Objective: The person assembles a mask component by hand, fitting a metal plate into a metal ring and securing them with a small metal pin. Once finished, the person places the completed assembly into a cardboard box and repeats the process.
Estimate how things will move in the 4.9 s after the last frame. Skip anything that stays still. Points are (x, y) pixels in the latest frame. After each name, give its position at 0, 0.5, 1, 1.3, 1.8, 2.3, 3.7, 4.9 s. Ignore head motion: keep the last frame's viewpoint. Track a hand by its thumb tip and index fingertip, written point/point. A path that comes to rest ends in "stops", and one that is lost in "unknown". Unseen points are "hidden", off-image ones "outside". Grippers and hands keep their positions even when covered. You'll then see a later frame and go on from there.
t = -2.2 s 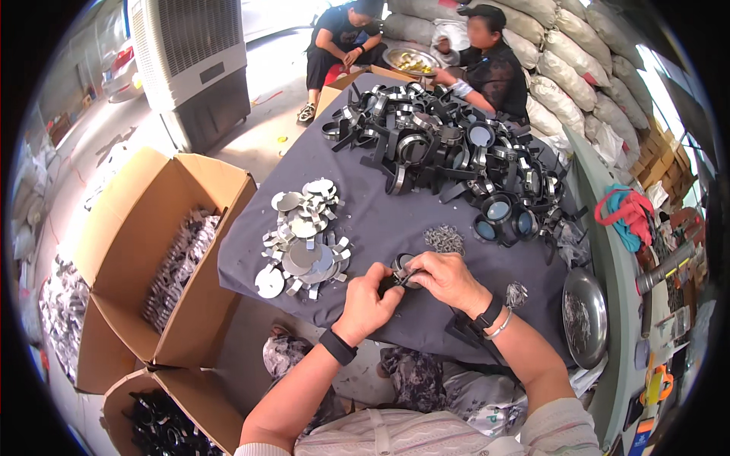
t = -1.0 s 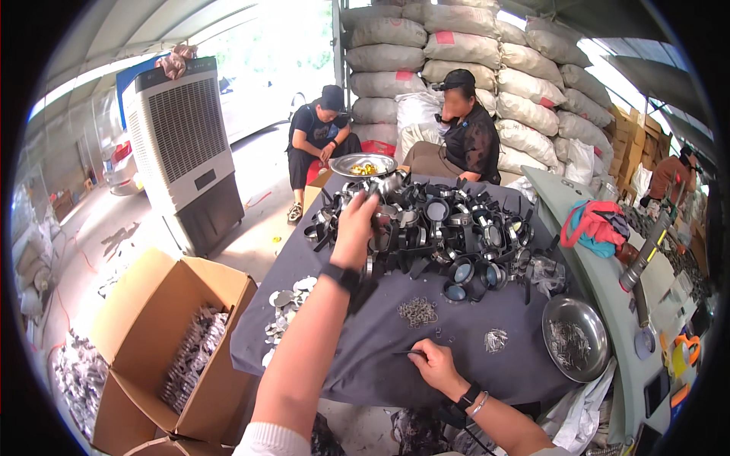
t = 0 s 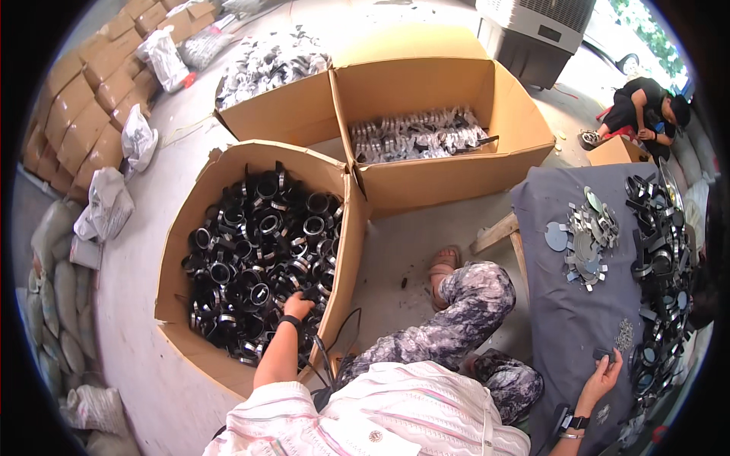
flat black strip tool: (601, 356) (614, 368) (605, 367) (600, 360) (601, 366) stops
left hand: (314, 301)/(305, 291) (324, 273)/(318, 280) (311, 291)/(306, 292) (307, 297)/(307, 297) (320, 295)/(303, 288) (274, 244)/(274, 246) (591, 334)/(602, 315) (593, 340)/(612, 296)
right hand: (607, 359)/(614, 350) (600, 362)/(608, 355) (597, 365)/(607, 357) (598, 356)/(606, 347) (597, 359)/(606, 348) (597, 365)/(605, 357) (632, 282)/(635, 275) (611, 330)/(616, 331)

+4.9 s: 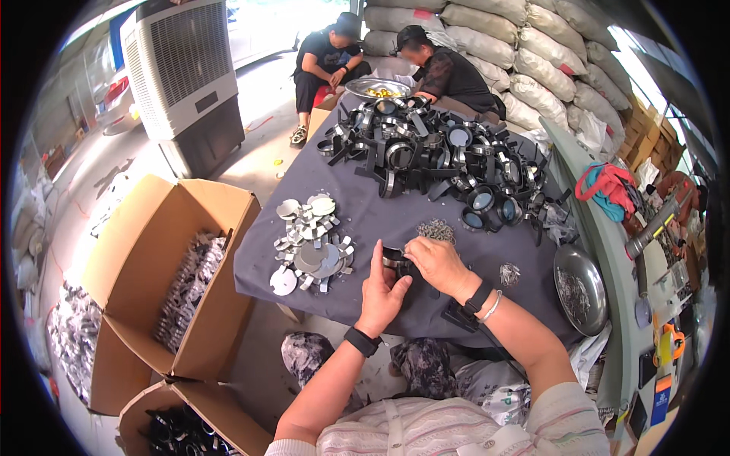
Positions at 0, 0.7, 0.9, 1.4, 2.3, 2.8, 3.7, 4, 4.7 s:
left hand: (408, 279)/(377, 242) (408, 280)/(397, 255) (409, 278)/(401, 257) (392, 269)/(396, 259) (396, 269)/(401, 260) (395, 267)/(400, 261) stops
right hand: (411, 255)/(413, 251) (410, 271)/(411, 267) (410, 274)/(411, 270) (438, 244)/(438, 242) (413, 270)/(419, 271) (430, 287)/(429, 284) (418, 273)/(421, 271) (409, 269)/(413, 267) (504, 266)/(505, 264)

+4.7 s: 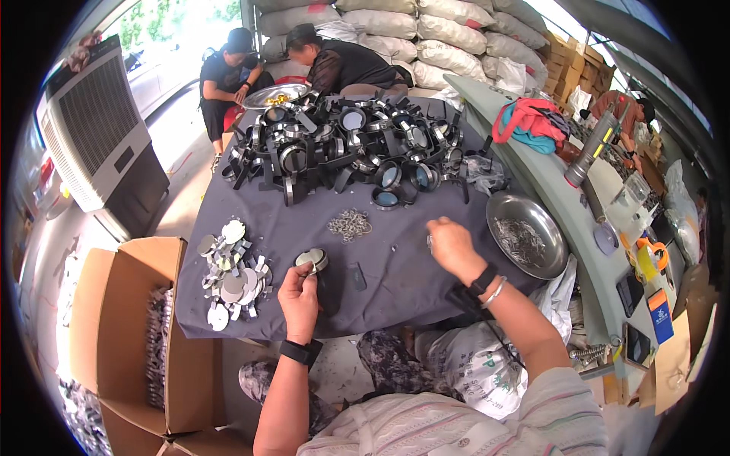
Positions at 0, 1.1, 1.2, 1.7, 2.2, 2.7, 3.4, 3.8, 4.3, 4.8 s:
flat black strip tool: (358, 276) (358, 276) (358, 276) (358, 276) (358, 276) (358, 276) (358, 276) (358, 276) (358, 280) (337, 276)
small metal pin: hidden hidden hidden hidden (334, 266) (322, 268) (317, 269) (319, 273) hidden hidden
left hand: (311, 276)/(313, 266) (308, 275)/(310, 266) (309, 275)/(311, 266) (311, 274)/(312, 265) (311, 272)/(314, 265) (311, 275)/(314, 268) (310, 275)/(312, 266) (314, 276)/(316, 268) (310, 276)/(308, 276) (312, 277)/(312, 281)
right hand: (432, 235)/(433, 232) (409, 249)/(410, 249) (409, 249)/(409, 249) (407, 250)/(408, 247) (337, 260)/(337, 262) (327, 262)/(325, 266) (320, 268)/(323, 272) (326, 274)/(334, 261) (356, 280)/(357, 267) (336, 279)/(336, 270)

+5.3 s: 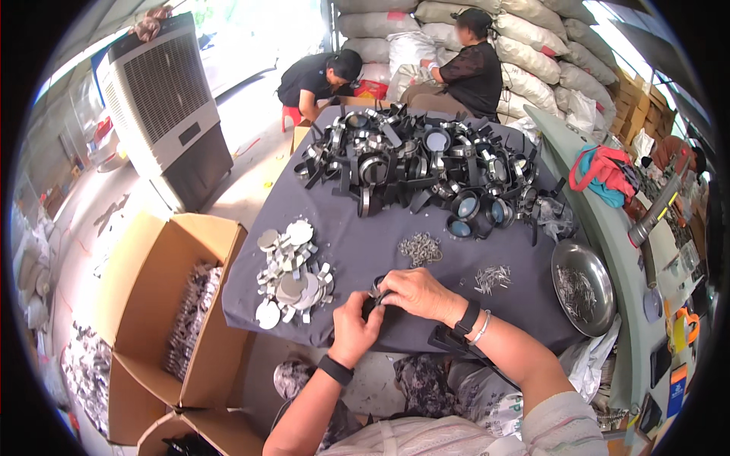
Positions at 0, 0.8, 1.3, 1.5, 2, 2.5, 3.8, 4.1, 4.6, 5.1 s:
black and metal ring with handle: (378, 293) (421, 182) hidden hidden hidden hidden hidden hidden hidden hidden
black and metal ring with handle: hidden hidden hidden hidden outside hidden (380, 285) (381, 298) (384, 295) (395, 279)
round metal plate with tab: (381, 285) (425, 178) hidden hidden hidden hidden hidden hidden hidden hidden
round metal plate with tab: hidden hidden hidden hidden hidden hidden hidden hidden (299, 229) (418, 250)
flat black strip tool: (382, 296) (419, 302) (428, 294) (430, 292) (448, 276) (449, 288) hidden hidden hidden hidden
left hand: (379, 307)/(371, 301) (416, 182)/(419, 179) (248, 288)/(248, 277) (165, 377)/(165, 371) outside outside (386, 304)/(378, 281) (391, 306)/(380, 284) (397, 299)/(388, 280) (400, 295)/(384, 267)
right hand: (386, 301)/(388, 289) (419, 305)/(427, 300) (417, 307)/(421, 302) (442, 288)/(442, 281) (456, 272)/(455, 262) (452, 286)/(452, 277) (341, 249)/(339, 240) (289, 245)/(294, 236) (318, 227)/(321, 225) (430, 254)/(429, 250)

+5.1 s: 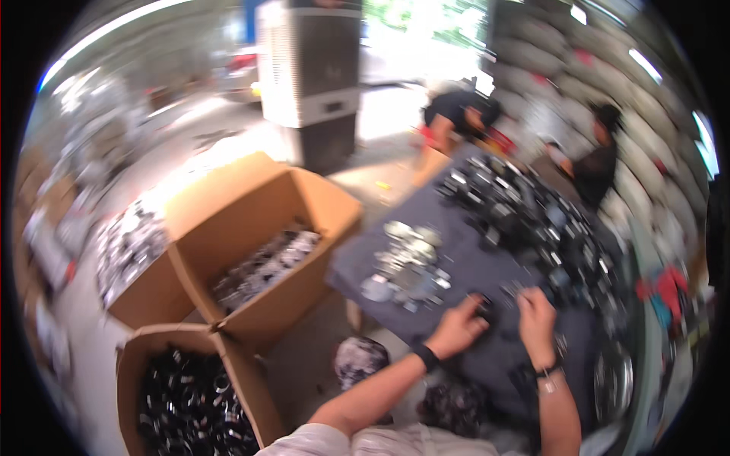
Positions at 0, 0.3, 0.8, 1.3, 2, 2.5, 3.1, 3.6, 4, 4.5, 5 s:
round metal plate with tab: (512, 291) hidden hidden hidden (480, 300) stops
small metal spring: hidden hidden hidden hidden hidden hidden (523, 304) (495, 317) (482, 313) (477, 313) hidden
left hand: (482, 322)/(478, 295) (479, 324)/(470, 284) (488, 327)/(490, 301) (485, 320)/(489, 306) (473, 313)/(477, 309) stops
right hand: (520, 297)/(520, 294) (494, 304)/(496, 302) (496, 317)/(493, 308) (494, 319)/(492, 314) (536, 300)/(535, 294) (530, 304)/(529, 299) (528, 297)/(526, 297) (499, 317)/(501, 317) (487, 317)/(492, 316) (483, 316)/(485, 315) (544, 336)/(544, 335)

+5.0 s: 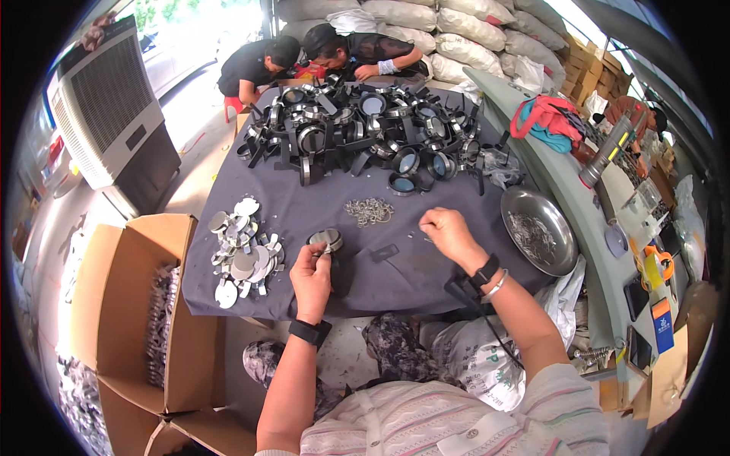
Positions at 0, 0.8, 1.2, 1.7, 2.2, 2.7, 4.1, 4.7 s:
round metal plate with tab: (325, 238) (324, 238) (324, 238) (323, 239) (322, 237) (326, 243) (327, 249) (331, 256)
flat black strip tool: (384, 252) (384, 252) hidden hidden hidden hidden (334, 257) (324, 248)
small metal pin: hidden hidden (360, 246) (336, 250) (331, 248) (327, 255) hidden hidden
left hand: (326, 255)/(327, 247) (327, 253)/(327, 246) (326, 253)/(327, 247) (325, 255)/(325, 248) (323, 255)/(325, 248) (322, 258)/(326, 249) (317, 262)/(317, 265) (323, 268)/(313, 265)
right hand: (421, 228)/(423, 227) (433, 238)/(433, 234) (365, 240)/(364, 240) (341, 245)/(339, 248) (336, 246)/(335, 252) (333, 256)/(345, 249) (333, 264)/(335, 252) (324, 259)/(324, 250)

